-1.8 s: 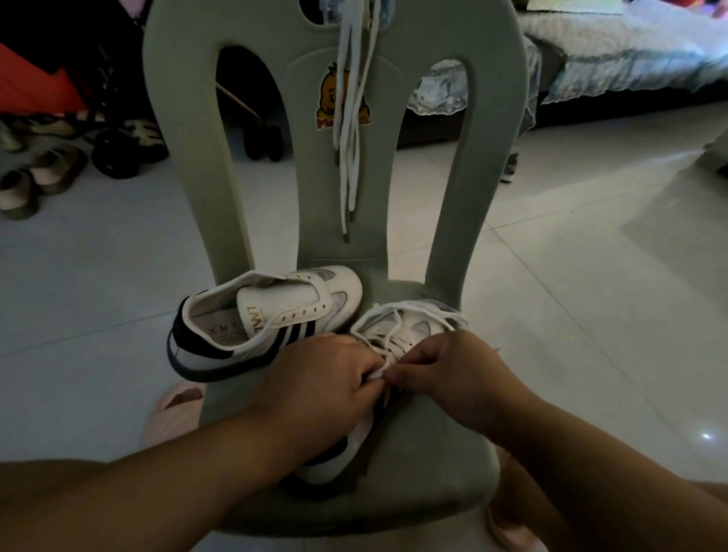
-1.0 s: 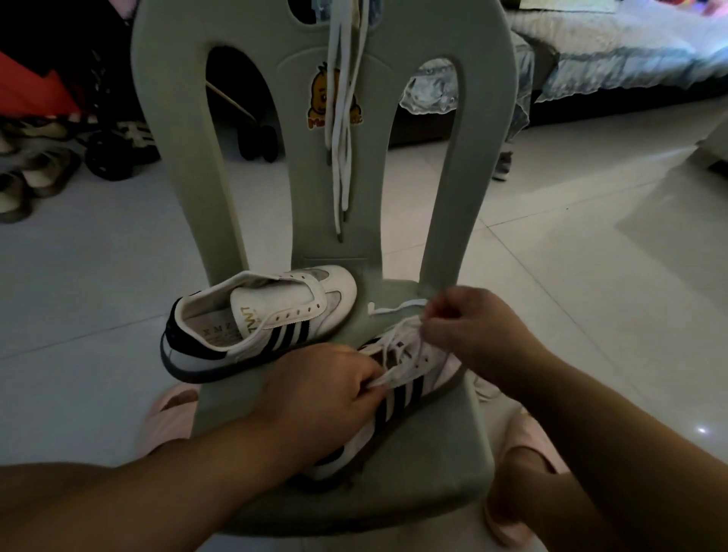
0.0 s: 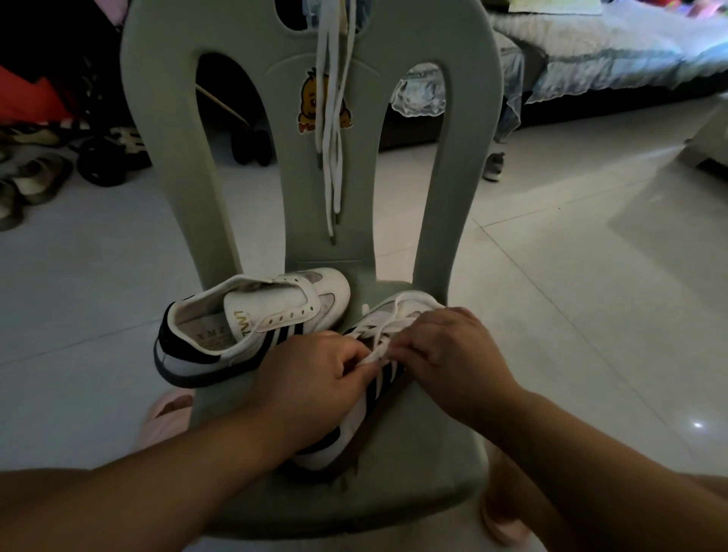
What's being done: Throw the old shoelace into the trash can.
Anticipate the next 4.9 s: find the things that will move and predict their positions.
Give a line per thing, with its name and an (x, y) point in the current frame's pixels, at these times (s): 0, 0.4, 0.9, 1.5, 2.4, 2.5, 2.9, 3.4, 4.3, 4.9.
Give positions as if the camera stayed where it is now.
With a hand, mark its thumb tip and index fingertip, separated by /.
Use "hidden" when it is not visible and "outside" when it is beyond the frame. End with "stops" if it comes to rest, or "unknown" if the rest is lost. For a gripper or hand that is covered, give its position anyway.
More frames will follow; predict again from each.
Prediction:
white sneaker with black stripes: (369, 389) (366, 389) (369, 385) (362, 387) (371, 373) (371, 374) (374, 366) (370, 383) (365, 394) (366, 393)
old white shoelace: (381, 330) (384, 338) (414, 328) (379, 339) (369, 378) (368, 380) (385, 334) (386, 347) (370, 384) (392, 374)
left hand: (387, 350)/(376, 364) (386, 351)/(375, 368) (382, 351)/(380, 351) (366, 354)/(373, 326) (368, 328)/(368, 324) (366, 330)/(366, 328) (364, 327)/(368, 321) (365, 343)/(371, 340) (365, 348)/(368, 348) (363, 351)/(366, 350)
right hand: (386, 344)/(383, 352) (382, 357)/(373, 334) (451, 288)/(444, 298) (383, 340)/(384, 344) (366, 313)/(362, 299) (369, 315)/(361, 316) (413, 301)/(408, 296) (384, 302)/(390, 312) (364, 333)/(357, 334) (361, 338)/(348, 337)

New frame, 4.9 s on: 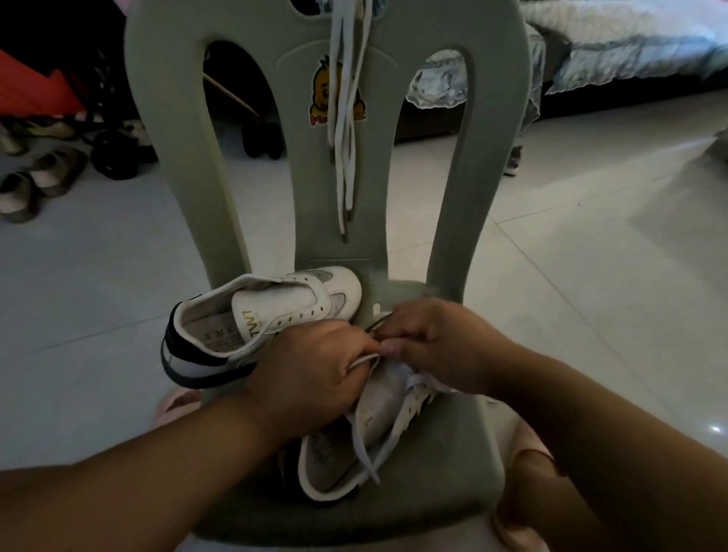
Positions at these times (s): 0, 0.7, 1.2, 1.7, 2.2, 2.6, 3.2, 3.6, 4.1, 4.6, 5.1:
white sneaker with black stripes: (379, 401) (376, 400) (369, 391) (372, 395) (372, 393) (375, 394) (376, 397) (378, 392) (377, 388) (383, 376) (381, 365)
old white shoelace: (407, 381) (410, 377) (424, 363) (390, 321) (395, 324) (394, 329) (397, 329) (398, 335) (399, 331) (429, 311) (401, 300)
left hand: (376, 357)/(379, 355) (370, 358)/(376, 360) (358, 338)/(368, 339) (405, 386)/(389, 357) (396, 382)/(397, 353) (395, 382)/(400, 354) (393, 378)/(393, 362) (390, 374)/(391, 366) (390, 367)/(388, 367) (392, 357)/(389, 364) (387, 340)/(385, 349)
right hand: (375, 343)/(361, 342) (371, 343)/(368, 349) (414, 310)/(415, 311) (385, 361)/(383, 352) (381, 364)/(400, 378) (387, 367)/(393, 379) (392, 367)/(388, 363) (405, 372)/(412, 370) (393, 364)/(393, 365) (485, 270)/(476, 276) (415, 302)/(410, 310)

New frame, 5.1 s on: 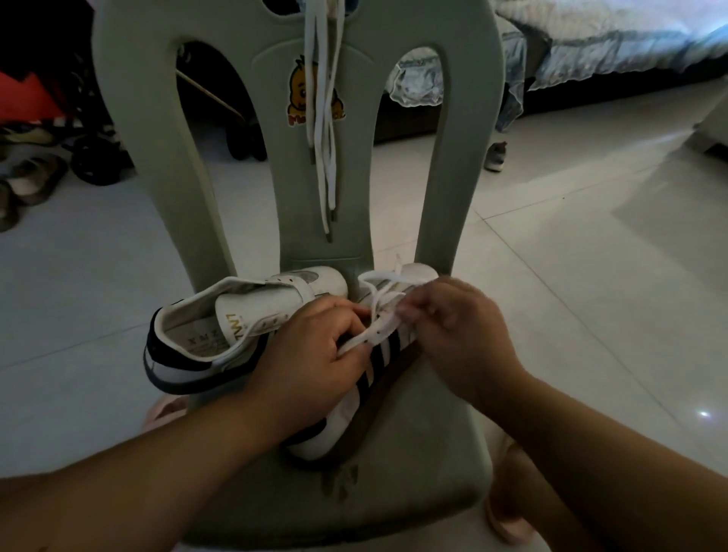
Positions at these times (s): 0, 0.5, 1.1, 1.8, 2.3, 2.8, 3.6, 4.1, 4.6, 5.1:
white sneaker with black stripes: (366, 364) (367, 367) (383, 377) (373, 382) (374, 360) (367, 343) (371, 384) stops
old white shoelace: (384, 298) (381, 321) (420, 329) (415, 326) (406, 351) (404, 327) (412, 364) (413, 353) (421, 355) (416, 368)
left hand: (371, 339)/(370, 348) (374, 335)/(366, 344) (402, 358)/(395, 357) (360, 324)/(369, 337) (354, 315)/(363, 301) (337, 304)/(350, 291) (353, 341)/(376, 326) (343, 344)/(367, 329) (348, 347)/(371, 332) (350, 348)/(374, 334)
right hand: (399, 300)/(393, 308) (373, 334)/(374, 318) (431, 305)/(436, 327) (413, 310)/(426, 329) (382, 290)/(399, 303) (406, 293)/(412, 252) (383, 324)/(368, 297) (428, 264)/(430, 270) (459, 230)/(455, 237) (381, 322)/(384, 326)

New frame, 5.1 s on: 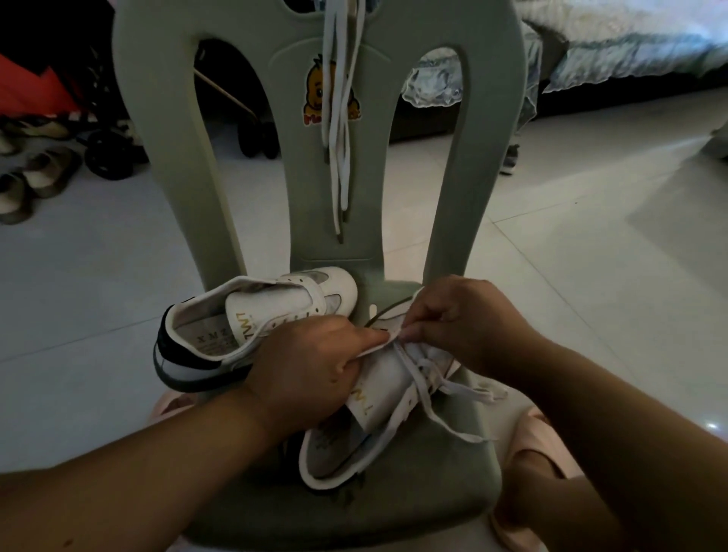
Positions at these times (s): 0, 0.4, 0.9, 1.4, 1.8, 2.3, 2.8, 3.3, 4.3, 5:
white sneaker with black stripes: (381, 387) (380, 387) (379, 380) (378, 379) (386, 380) (384, 380) (383, 377) (385, 374) (382, 358) (380, 351)
old white shoelace: (427, 373) (423, 361) (438, 360) (422, 344) (421, 301) (394, 317) (390, 315) (398, 322) (422, 313) (427, 300)
left hand: (360, 351)/(385, 337) (362, 351)/(384, 338) (353, 342)/(376, 326) (419, 349)/(399, 340) (406, 358)/(412, 332) (398, 357)/(397, 356) (399, 353)/(407, 354) (396, 349)/(408, 336) (386, 332)/(394, 321) (382, 322)/(391, 318)
right hand: (392, 325)/(395, 329) (396, 314)/(379, 283) (467, 234)/(466, 241) (433, 357)/(441, 360) (425, 236)/(422, 228) (398, 355)/(415, 363) (397, 344)/(406, 361) (409, 349)/(386, 319) (452, 258)/(448, 261) (478, 223)/(458, 225)

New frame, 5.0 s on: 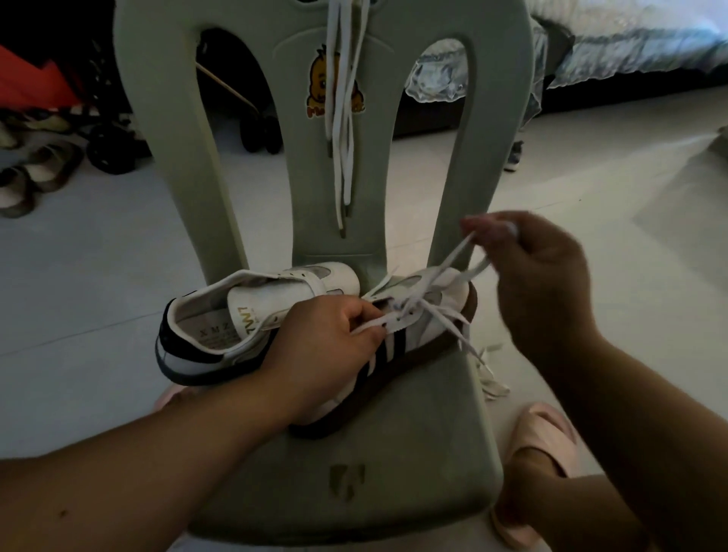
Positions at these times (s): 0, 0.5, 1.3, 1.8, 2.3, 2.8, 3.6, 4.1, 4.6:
white sneaker with black stripes: (382, 347) (382, 348) (385, 360) (380, 367) (384, 355) (385, 360) (383, 368) (379, 378) (376, 375)
old white shoelace: (430, 296) (402, 314) (435, 320) (418, 345) (399, 359) (394, 343) (422, 309) (410, 333) (419, 313)
left hand: (384, 317)/(393, 314) (387, 317)/(397, 316) (404, 321)/(399, 298) (365, 304)/(373, 312) (375, 300)/(383, 295) (376, 321)/(391, 306) (374, 326)/(388, 314) (375, 338)/(390, 323) (372, 332)/(382, 322)
right hand: (482, 218)/(462, 220) (397, 300)/(397, 308) (440, 320)/(426, 307) (429, 418)/(403, 420) (397, 279)/(403, 265) (434, 268)/(443, 285) (488, 224)/(483, 232) (419, 283)/(415, 284) (471, 231)/(466, 237)

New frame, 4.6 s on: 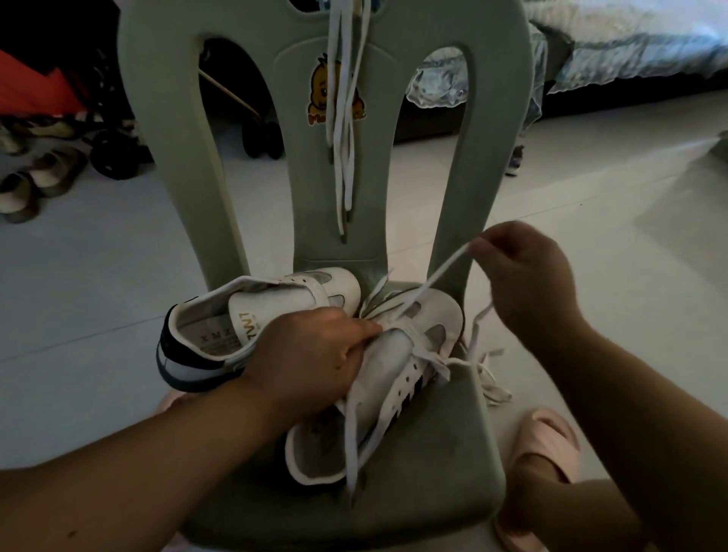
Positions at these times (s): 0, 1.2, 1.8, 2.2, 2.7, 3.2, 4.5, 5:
white sneaker with black stripes: (378, 381) (380, 368) (377, 369) (373, 366) (385, 363) (387, 355) (390, 351) (385, 341)
old white shoelace: (421, 319) (441, 312) (429, 339) (434, 341) (442, 329) (434, 322) (436, 314) (471, 315)
left hand: (373, 339)/(384, 327) (372, 328)/(385, 315) (368, 326)/(383, 315) (371, 309)/(392, 298) (423, 349)/(412, 324) (391, 322)/(404, 314) (403, 305)/(394, 319) (396, 294)/(390, 309)
right hand: (472, 237)/(467, 243) (480, 224)/(462, 242) (415, 275)/(416, 279) (428, 308)/(440, 317) (426, 299)/(435, 322) (459, 249)/(459, 225) (412, 304)/(411, 313) (487, 226)/(486, 236)

